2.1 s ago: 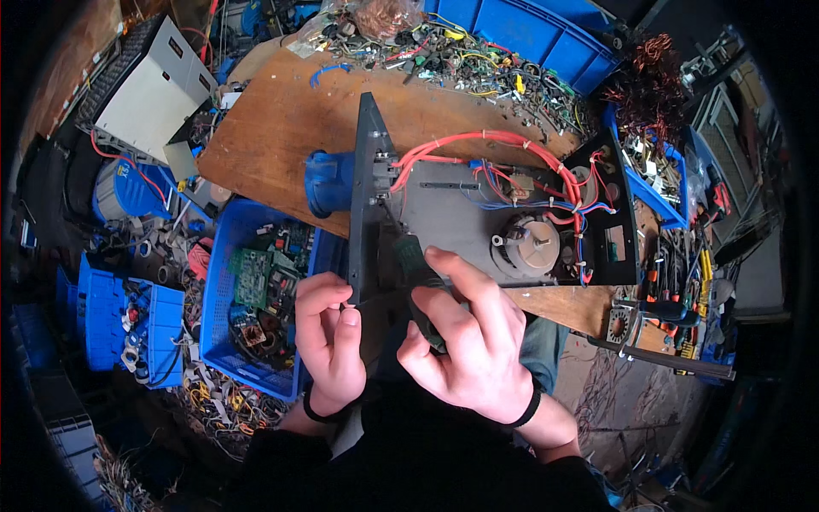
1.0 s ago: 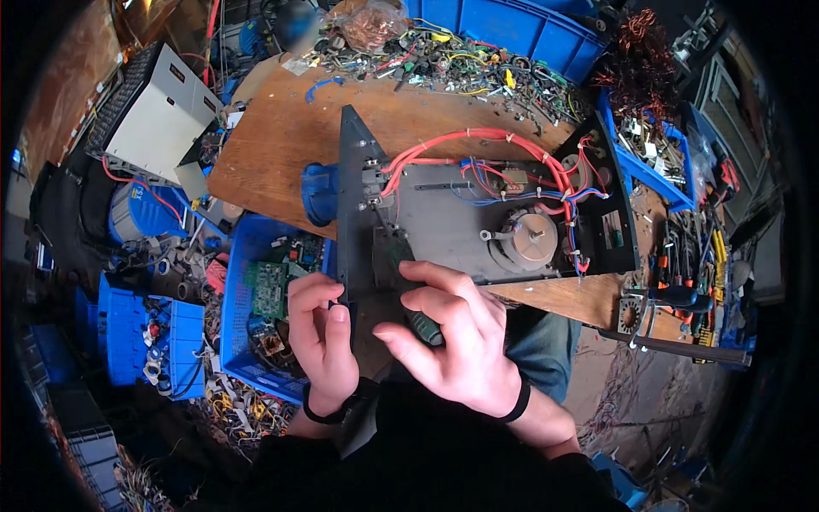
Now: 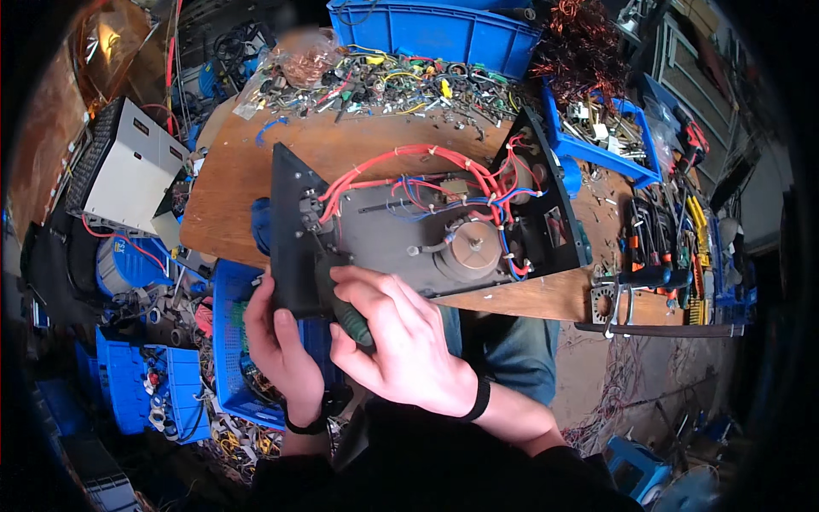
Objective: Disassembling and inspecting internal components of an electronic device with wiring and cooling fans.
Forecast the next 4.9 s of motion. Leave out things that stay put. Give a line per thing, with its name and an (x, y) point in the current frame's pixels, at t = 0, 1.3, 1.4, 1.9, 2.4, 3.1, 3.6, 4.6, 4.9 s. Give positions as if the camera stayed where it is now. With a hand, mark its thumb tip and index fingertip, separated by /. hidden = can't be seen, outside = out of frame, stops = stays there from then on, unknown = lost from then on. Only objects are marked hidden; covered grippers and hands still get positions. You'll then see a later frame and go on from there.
open black metal device chassis with wiring: (416, 230) (411, 227) (411, 228) (409, 225) (395, 219) (383, 213) (384, 208) (389, 213) (429, 233)
large green-handled screwdriver: (342, 297) (338, 281) (340, 277) (374, 289) (425, 310) (473, 334) (494, 338) (469, 328) (403, 304)
left hand: (278, 311)/(265, 278) (285, 217)/(298, 215) (290, 218)/(304, 218) (310, 217)/(308, 217) (307, 228)/(305, 225) (314, 219)/(309, 211) (311, 197)/(310, 190) (309, 210)/(311, 197) (278, 227)/(275, 202)
right hand: (341, 329)/(346, 292) (355, 328)/(355, 296) (353, 328)/(350, 293) (385, 352)/(386, 320) (427, 359)/(440, 334) (475, 364)/(494, 341) (491, 368)/(512, 346) (458, 371)/(478, 344) (405, 353)/(417, 330)

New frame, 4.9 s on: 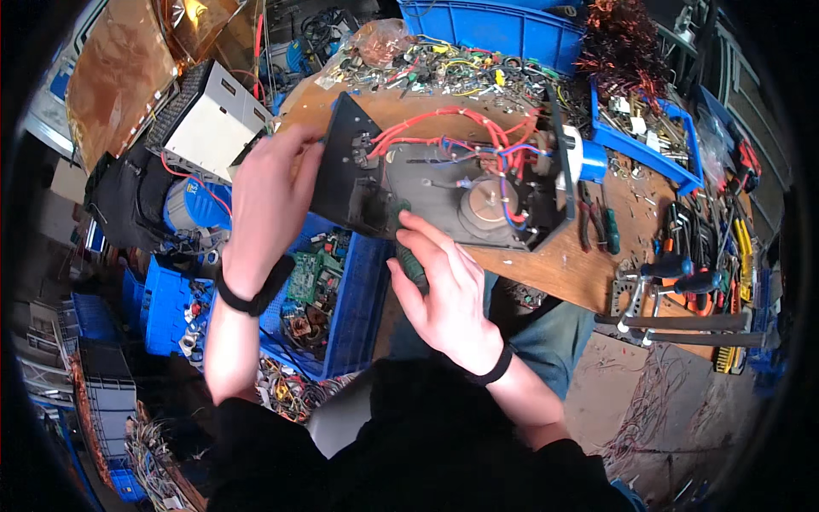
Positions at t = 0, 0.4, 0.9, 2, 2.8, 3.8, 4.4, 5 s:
large green-handled screwdriver: (402, 219) (361, 195) (350, 199) (340, 196) (345, 201) stops
left hand: (320, 149)/(321, 133) (304, 195)/(310, 183) (305, 195)/(315, 186) (321, 224)/(350, 206) (326, 230)/(365, 210) (330, 237)/(362, 213) (330, 234)/(369, 211) (331, 227)/(369, 214)
right hand: (399, 268)/(407, 240) (357, 249)/(352, 224) (349, 255)/(339, 227) (340, 253)/(320, 231) (335, 262)/(317, 246) (332, 268)/(325, 257) (334, 267)/(324, 255) (333, 268)/(319, 254)

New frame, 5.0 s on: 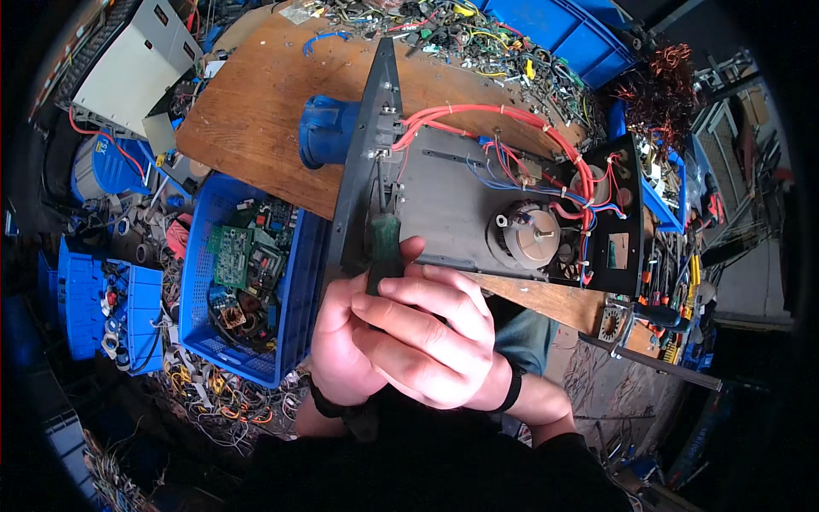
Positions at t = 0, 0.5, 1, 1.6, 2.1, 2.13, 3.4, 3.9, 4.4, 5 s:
left hand: (359, 271)/(415, 250) (357, 274)/(414, 256) (361, 277)/(400, 256) (333, 280)/(384, 253) (343, 273)/(394, 246) (343, 272)/(395, 245) (339, 271)/(406, 241) (340, 276)/(400, 243) (345, 271)/(414, 239) (351, 272)/(409, 239)
right hand: (372, 339)/(363, 333) (373, 342)/(370, 331) (371, 347)/(355, 328) (376, 318)/(363, 289) (381, 314)/(370, 280) (383, 313)/(372, 277) (377, 337)/(372, 310) (383, 330)/(372, 329) (379, 333)/(371, 341) (380, 339)/(363, 345)

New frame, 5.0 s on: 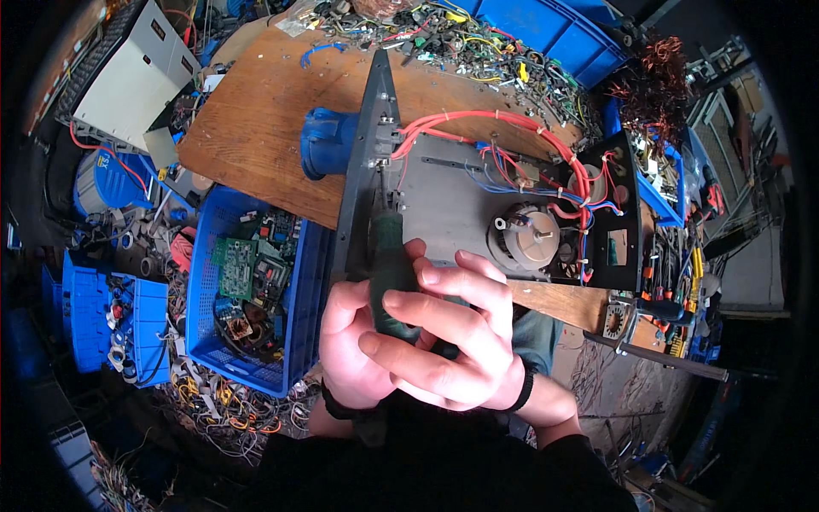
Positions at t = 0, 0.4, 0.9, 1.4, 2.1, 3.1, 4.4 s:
large green-handled screwdriver: (388, 234) (395, 236) (383, 240) (379, 238) (368, 347) (417, 258) (459, 231)
left hand: (355, 279)/(410, 245) (350, 287)/(416, 256) (351, 281)/(417, 231) (350, 277)/(415, 227) (293, 387)/(408, 360) (406, 312)/(404, 243) (368, 165)/(313, 103)
right hand: (386, 343)/(369, 349) (390, 340)/(385, 347) (439, 241)/(441, 219) (403, 182)/(398, 167) (443, 202)/(451, 185) (420, 369)/(441, 299) (451, 308)/(489, 250)

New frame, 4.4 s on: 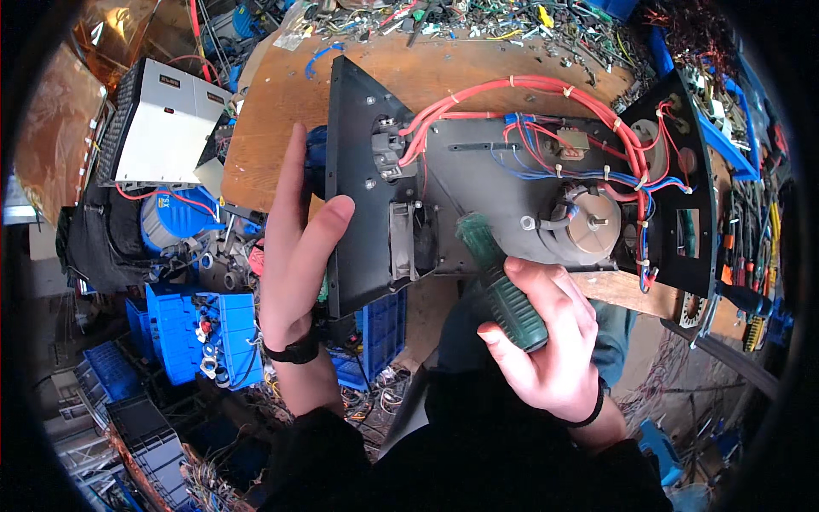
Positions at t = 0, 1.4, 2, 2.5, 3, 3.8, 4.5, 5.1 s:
open black metal device chassis with wiring: (502, 195) (516, 211) (478, 197) (489, 184) (490, 189) (493, 190) (491, 192) (507, 197)
large green-handled screwdriver: (480, 243) (353, 31) (404, 4) (390, 39) (391, 40) (392, 42) (380, 50) (383, 45)
left hand: (354, 194)/(300, 131) (389, 218)/(315, 162) (368, 218)/(306, 139) (357, 146)/(353, 120) (359, 147)/(359, 124) (352, 144)/(359, 127) (348, 151)/(352, 131) (354, 143)/(359, 126)
right hand: (479, 331)/(513, 267) outside outside outside outside outside/(375, 2) (342, 4)/(348, 2) (336, 1)/outside

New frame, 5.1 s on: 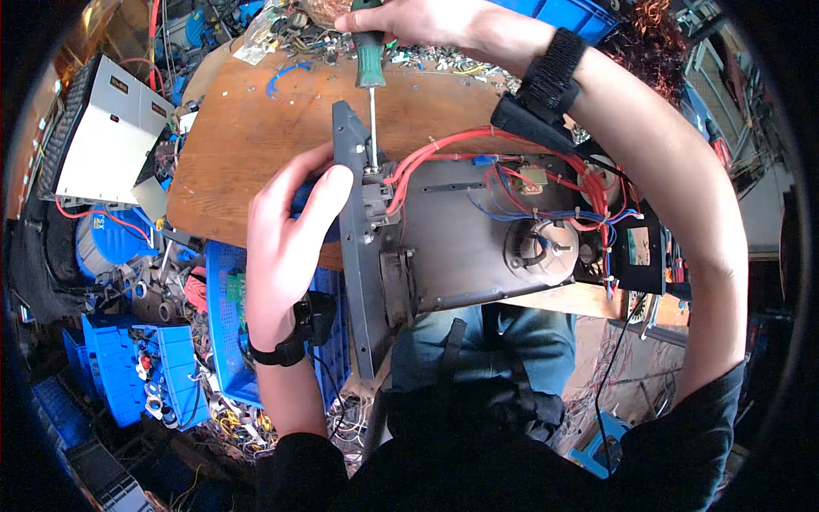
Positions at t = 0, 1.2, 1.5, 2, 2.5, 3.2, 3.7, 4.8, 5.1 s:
right hand: (336, 19)/outside (330, 10)/(338, 1) (321, 16)/(337, 6) (324, 10)/outside (319, 22)/outside (329, 7)/outside (322, 24)/outside (331, 24)/outside (336, 20)/outside

